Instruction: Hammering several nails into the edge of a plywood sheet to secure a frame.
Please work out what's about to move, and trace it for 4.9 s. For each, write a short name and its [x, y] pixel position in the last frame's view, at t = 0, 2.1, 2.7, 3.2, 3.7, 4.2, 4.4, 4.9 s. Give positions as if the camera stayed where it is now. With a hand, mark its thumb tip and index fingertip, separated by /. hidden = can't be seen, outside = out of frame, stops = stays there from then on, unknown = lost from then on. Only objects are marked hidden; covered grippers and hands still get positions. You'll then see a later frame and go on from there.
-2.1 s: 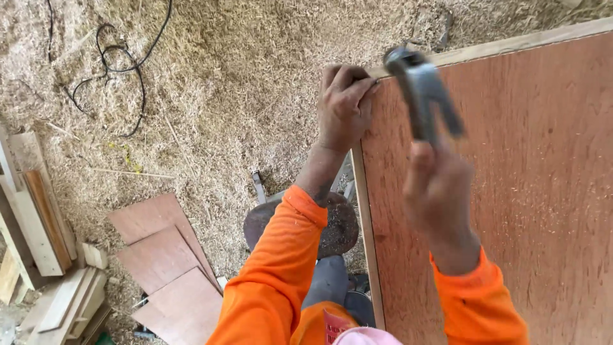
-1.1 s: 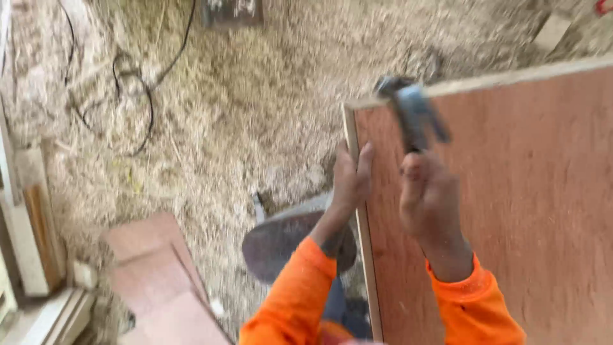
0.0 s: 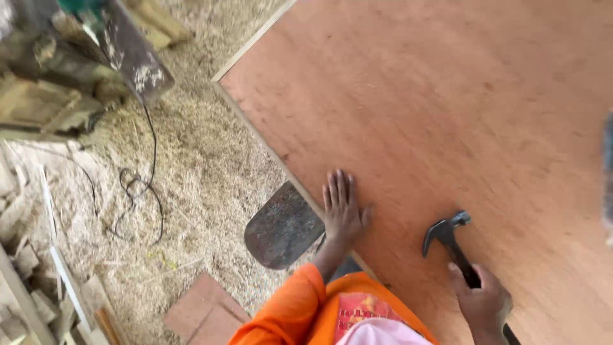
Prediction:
black claw hammer: [460, 259] [469, 278] stops
bunch of small dark nails: hidden outside outside outside outside outside outside [558, 308]
left hand: [373, 208]/[349, 177] [416, 286]/[406, 251] [413, 271]/[403, 232] [420, 274]/[405, 237] [431, 277]/[416, 238] [431, 280]/[416, 238] [460, 281]/[444, 250] [554, 274]/[563, 301]

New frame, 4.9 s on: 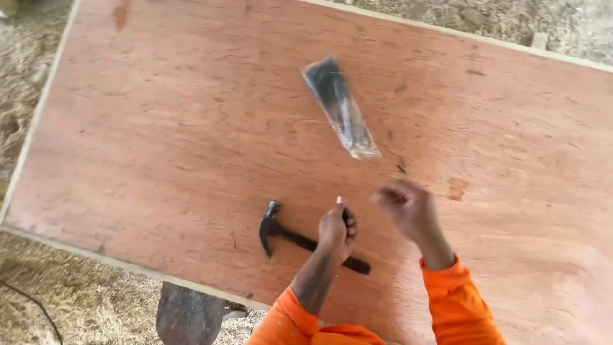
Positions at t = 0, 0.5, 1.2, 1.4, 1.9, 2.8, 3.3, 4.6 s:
black claw hammer: [305, 241] [305, 241] [305, 241] [305, 241] [305, 241] [313, 242] [315, 221] outside
bunch of small dark nails: [347, 220] [334, 231] [341, 210] [321, 247] [302, 253] [316, 261] outside hidden
left hand: [338, 197]/[350, 212] [332, 224]/[339, 226] [333, 193]/[340, 208] [317, 232]/[328, 234] [296, 240]/[308, 244] [299, 241]/[319, 248] outside/[230, 328] outside
right hand: [378, 199]/[380, 192] [406, 159]/[412, 160] [405, 117]/[411, 107] [413, 101]/[412, 81] [396, 121]/[402, 123] [322, 252]/[324, 247] [307, 248]/[319, 237] outside

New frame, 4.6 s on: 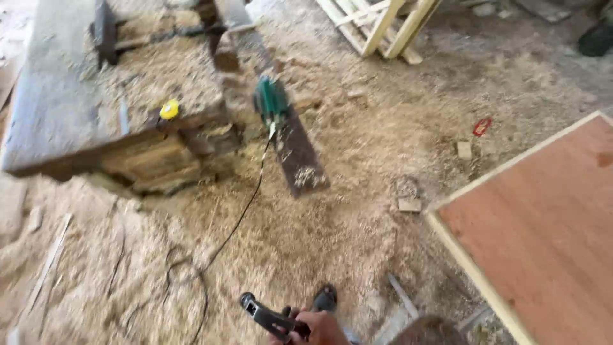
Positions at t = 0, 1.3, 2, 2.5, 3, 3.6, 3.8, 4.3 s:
black claw hammer: [283, 323] [444, 197] [523, 195] [536, 180] [536, 178] [582, 145] [595, 149] outside
bunch of small dark nails: hidden [434, 163] [520, 141] [566, 130] [573, 127] hidden hidden hidden
left hand: [285, 314]/[290, 304] [440, 170]/[439, 171] [520, 139]/[513, 144] [576, 132]/[573, 136] [583, 130]/[581, 132] [583, 130]/[585, 130] [582, 131]/[585, 130] [552, 148]/[531, 148]
right hand: [294, 336]/[297, 326] [444, 177]/[441, 183] [544, 173]/[528, 179] [561, 157]/[545, 165] [565, 154]/[547, 157] [612, 123]/[593, 132] outside/[594, 130] outside/[607, 130]

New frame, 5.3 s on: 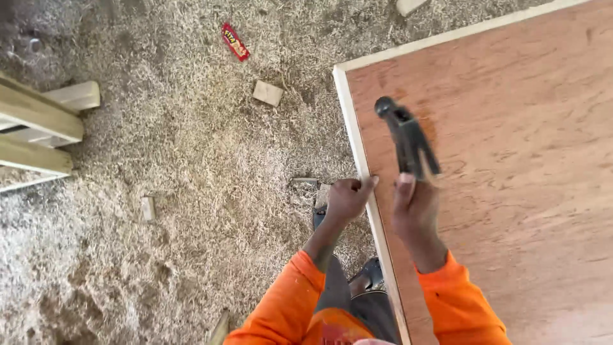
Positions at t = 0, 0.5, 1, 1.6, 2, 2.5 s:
black claw hammer: [408, 161] [420, 234] [443, 291] [456, 287] [451, 262] [443, 244]
bunch of small dark nails: hidden [372, 223] [410, 283] [412, 289] [361, 184] hidden
left hand: [375, 183]/[362, 200] [363, 217]/[376, 201] [404, 274]/[416, 258] [416, 282]/[420, 281] [372, 181]/[372, 177] [372, 180]/[374, 178]
right hand: [401, 171]/[397, 182] [394, 249]/[399, 245] [420, 301]/[421, 299] [435, 299]/[436, 302] [427, 278]/[428, 282] [442, 261]/[424, 264]

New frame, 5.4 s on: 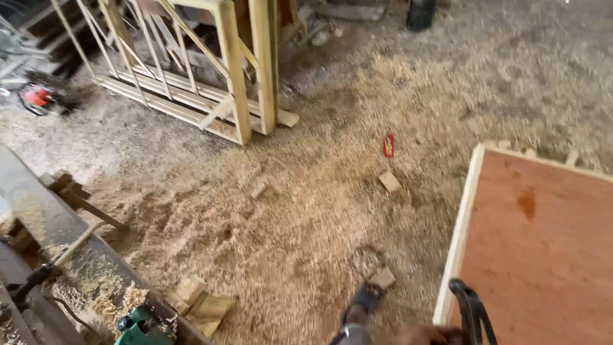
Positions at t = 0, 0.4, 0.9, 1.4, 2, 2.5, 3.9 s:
black claw hammer: [471, 316] outside [492, 328] [505, 300] [495, 259] [490, 257] outside
bunch of small dark nails: hidden outside [455, 315] [455, 235] [439, 237] [426, 238] [453, 337]
left hand: [452, 342]/[457, 340] [446, 333]/[465, 339] [461, 324]/[467, 320] [466, 236]/[466, 234] [463, 241]/[466, 239] [423, 232]/[428, 233] [463, 337]/[460, 343]
right hand: [439, 333]/[443, 330] outside [470, 326]/[469, 334] [481, 295]/[482, 306] [493, 262]/[481, 276] [488, 261]/[482, 273] outside

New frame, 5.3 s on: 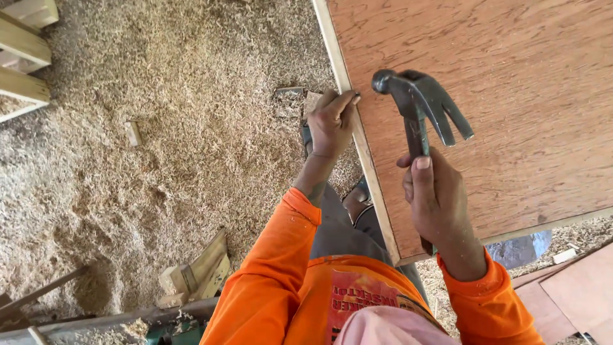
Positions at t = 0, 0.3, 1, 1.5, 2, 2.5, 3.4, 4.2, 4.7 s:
black claw hammer: [419, 139] [388, 124] [462, 153] [384, 133] [423, 139] [447, 219] [466, 214] [453, 197] [405, 181]
bunch of small dark nails: hidden hidden [305, 157] [310, 148] [323, 164] [358, 157] hidden hidden hidden
left hand: [355, 98]/[354, 94] [353, 100]/[354, 94] [298, 149]/[302, 131] [306, 141]/[314, 128] [323, 152]/[330, 153] [369, 151]/[366, 150] [369, 167]/[353, 151] [387, 191]/[369, 199] [382, 203]/[366, 213]
right hand: [422, 155]/[402, 168] [392, 142]/[389, 155] [429, 185]/[419, 179] [385, 147]/[391, 159] [428, 158]/[415, 178] [450, 234]/[441, 246] [453, 253]/[447, 236] [433, 231]/[423, 222] [408, 203]/[408, 206]

